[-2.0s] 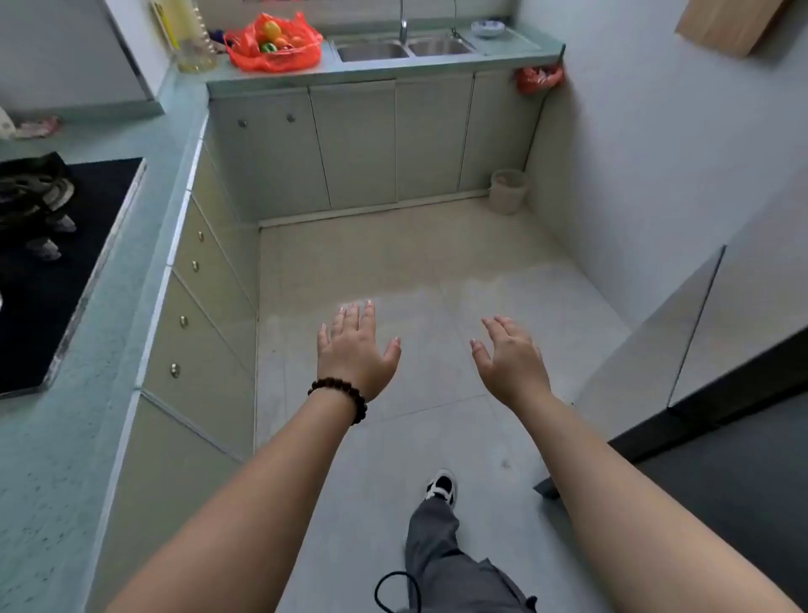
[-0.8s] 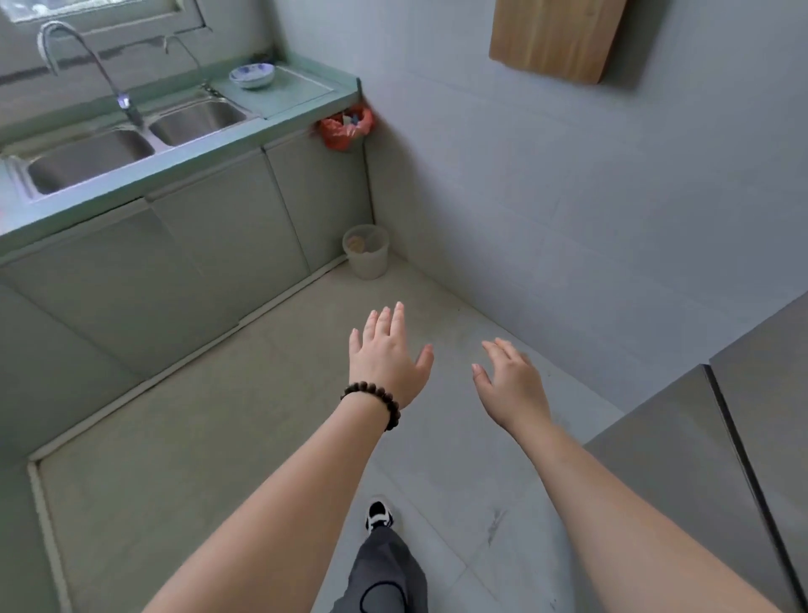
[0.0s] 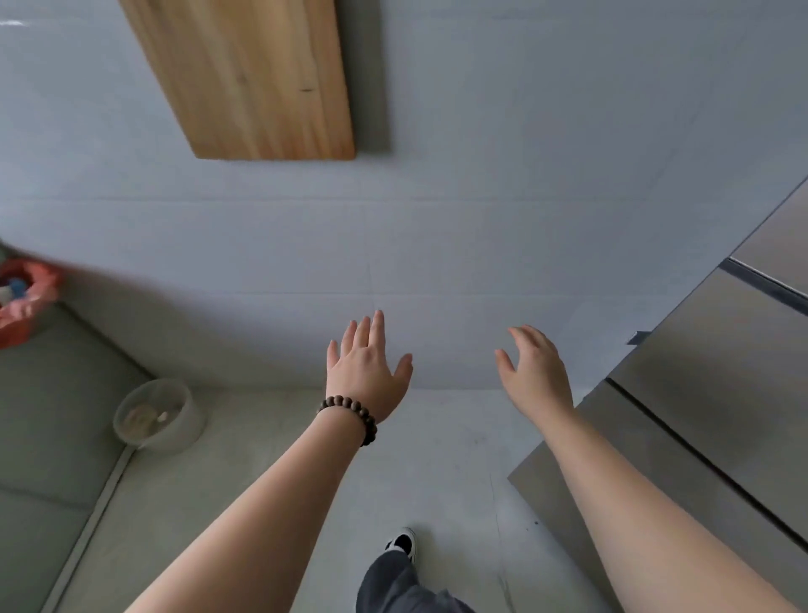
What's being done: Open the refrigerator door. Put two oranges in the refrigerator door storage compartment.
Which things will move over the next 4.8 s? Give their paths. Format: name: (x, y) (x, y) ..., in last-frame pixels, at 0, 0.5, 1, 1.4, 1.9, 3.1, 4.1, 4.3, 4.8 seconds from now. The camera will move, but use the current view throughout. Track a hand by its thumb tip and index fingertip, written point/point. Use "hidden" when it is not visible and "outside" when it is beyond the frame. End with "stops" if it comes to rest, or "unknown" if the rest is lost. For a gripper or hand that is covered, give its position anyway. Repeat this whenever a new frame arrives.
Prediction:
upper refrigerator door: (780, 243) (780, 243) (780, 243) outside outside hidden hidden hidden hidden
left hand: (406, 349)/(374, 306) (487, 252)/(476, 213) (579, 221)/(586, 179) (594, 199)/(614, 158) (631, 256)/(671, 213) outside unknown
right hand: (501, 350)/(513, 330) (550, 279)/(569, 267) (653, 216)/(669, 201) (758, 201)/(797, 191) (717, 329)/(788, 294) unknown

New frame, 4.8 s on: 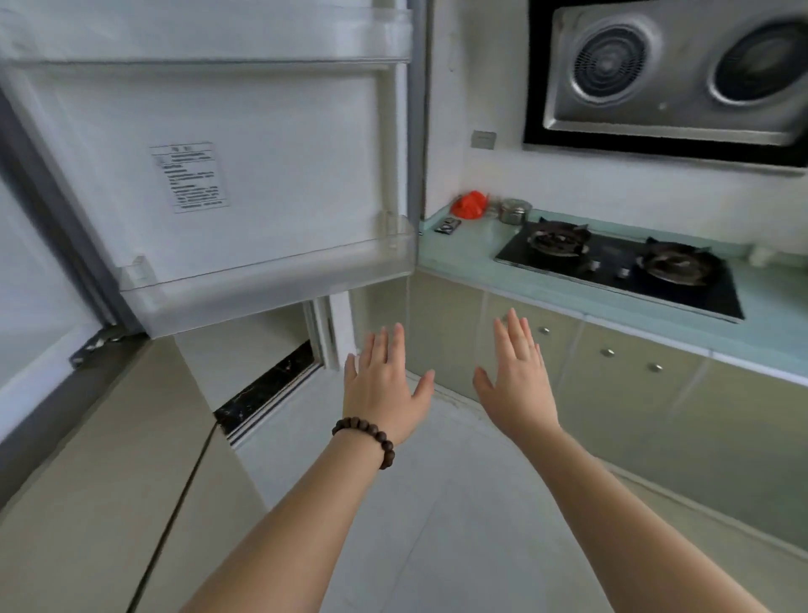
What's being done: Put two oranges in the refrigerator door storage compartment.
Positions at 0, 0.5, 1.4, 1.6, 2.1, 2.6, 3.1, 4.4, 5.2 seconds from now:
left hand: (428, 364)/(395, 318) (668, 505)/(643, 433) outside outside outside outside outside outside outside
right hand: (480, 365)/(500, 314) (783, 591)/outside outside outside outside outside outside unknown

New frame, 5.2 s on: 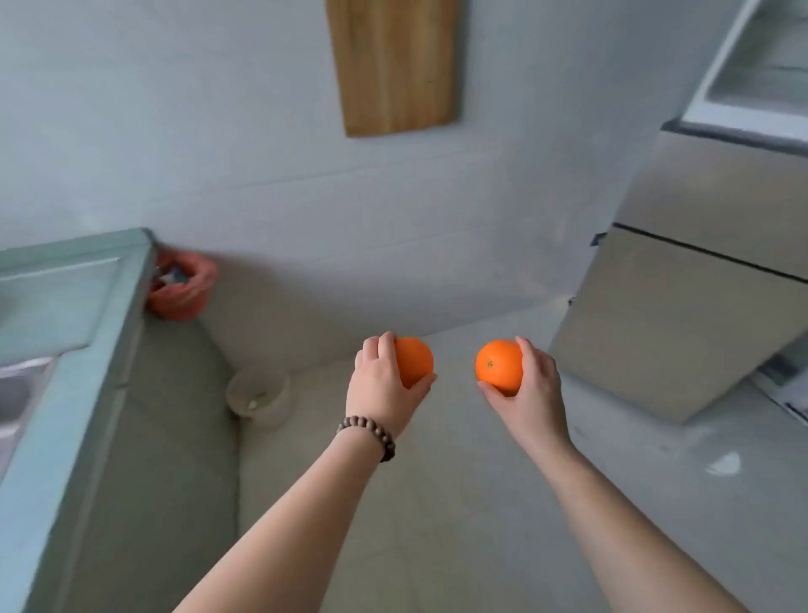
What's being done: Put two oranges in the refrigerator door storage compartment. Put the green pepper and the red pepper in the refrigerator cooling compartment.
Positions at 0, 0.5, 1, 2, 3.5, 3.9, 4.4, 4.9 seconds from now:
orange: (409, 361) (564, 283) (628, 198) outside outside outside outside hidden
orange: (500, 365) (647, 316) (708, 226) outside outside outside outside hidden
left hand: (434, 371)/(393, 333) (587, 289)/(560, 252) (642, 203)/(635, 172) outside outside outside outside outside
right hand: (479, 384)/(518, 336) (621, 321)/(677, 297) (680, 229)/(743, 215) outside outside outside outside outside

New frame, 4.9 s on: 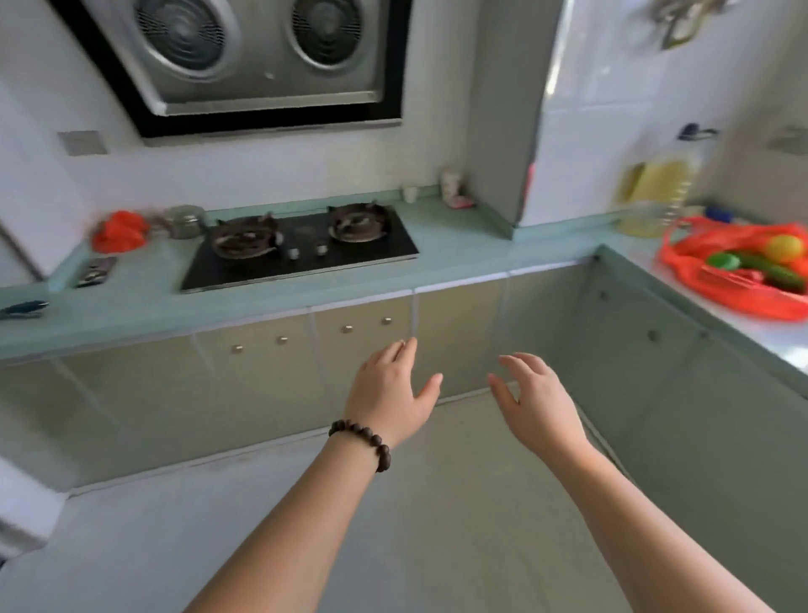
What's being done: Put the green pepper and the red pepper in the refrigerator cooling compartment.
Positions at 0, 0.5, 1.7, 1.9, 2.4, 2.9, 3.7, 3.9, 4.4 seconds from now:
green bell pepper: (722, 262) (722, 262) (722, 262) (722, 262) (723, 257) (748, 238) outside outside outside
red bell pepper: (749, 276) (749, 276) (749, 276) (749, 276) (741, 270) (778, 257) outside outside outside
left hand: (437, 370)/(413, 333) (647, 379)/(628, 344) (711, 257)/(704, 244) (726, 248)/(715, 236) (733, 262)/(704, 252) (758, 244)/(732, 237) outside outside outside
right hand: (492, 375)/(502, 356) (690, 403)/(701, 393) (749, 275)/(760, 276) (757, 267)/(770, 267) (725, 266)/(761, 269) (761, 253)/(801, 253) outside outside outside

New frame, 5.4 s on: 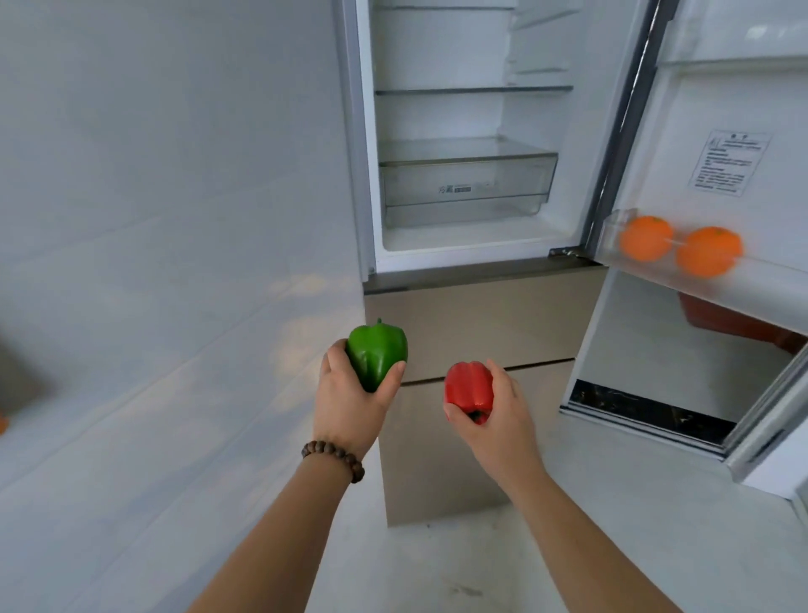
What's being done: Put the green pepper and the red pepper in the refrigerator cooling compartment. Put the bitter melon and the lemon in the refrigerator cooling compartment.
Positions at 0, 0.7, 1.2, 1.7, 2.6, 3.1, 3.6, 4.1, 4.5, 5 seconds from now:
green bell pepper: (376, 353) (452, 184) (436, 130) (425, 128) (400, 126) (398, 125) (407, 122) (407, 122) (407, 122) hidden
red bell pepper: (468, 388) (512, 199) (486, 133) (460, 135) (426, 130) (424, 128) (431, 124) (431, 124) (431, 124) hidden
left hand: (401, 362)/(352, 340) (471, 195)/(437, 175) (452, 145)/(422, 128) (440, 141)/(412, 128) (411, 134)/(391, 127) (411, 133)/(374, 117) (423, 138)/(404, 138) (443, 169)/(421, 149) (426, 220)/(401, 195) (335, 477)/(264, 488)
right hand: (442, 404)/(485, 355) (498, 207)/(522, 179) (482, 129)/(490, 107) (449, 136)/(464, 113) (418, 129)/(426, 124) (419, 138)/(433, 119) (429, 134)/(450, 121) (453, 164)/(459, 157) (432, 223)/(426, 211) (337, 425)/(313, 420)

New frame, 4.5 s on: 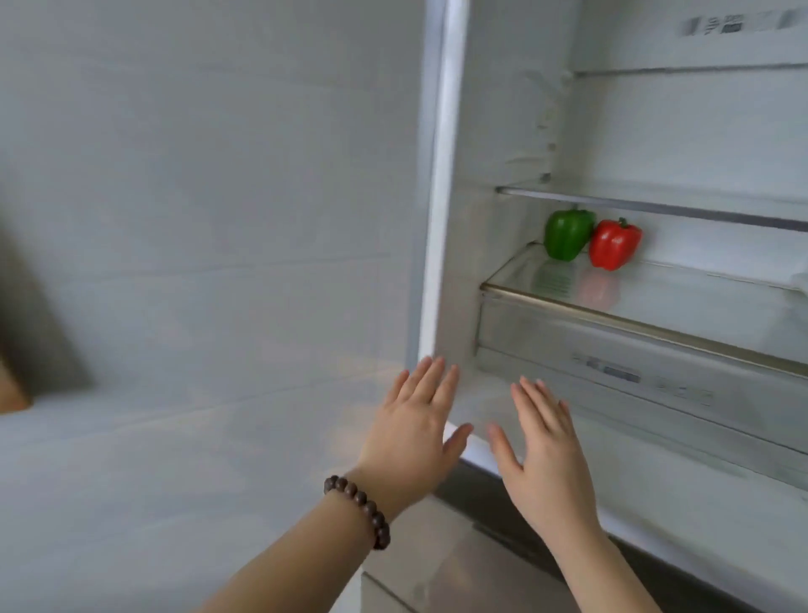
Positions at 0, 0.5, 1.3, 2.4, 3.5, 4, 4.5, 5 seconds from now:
left hand: (474, 413)/(455, 351) outside unknown
right hand: (490, 422)/(511, 387) outside unknown

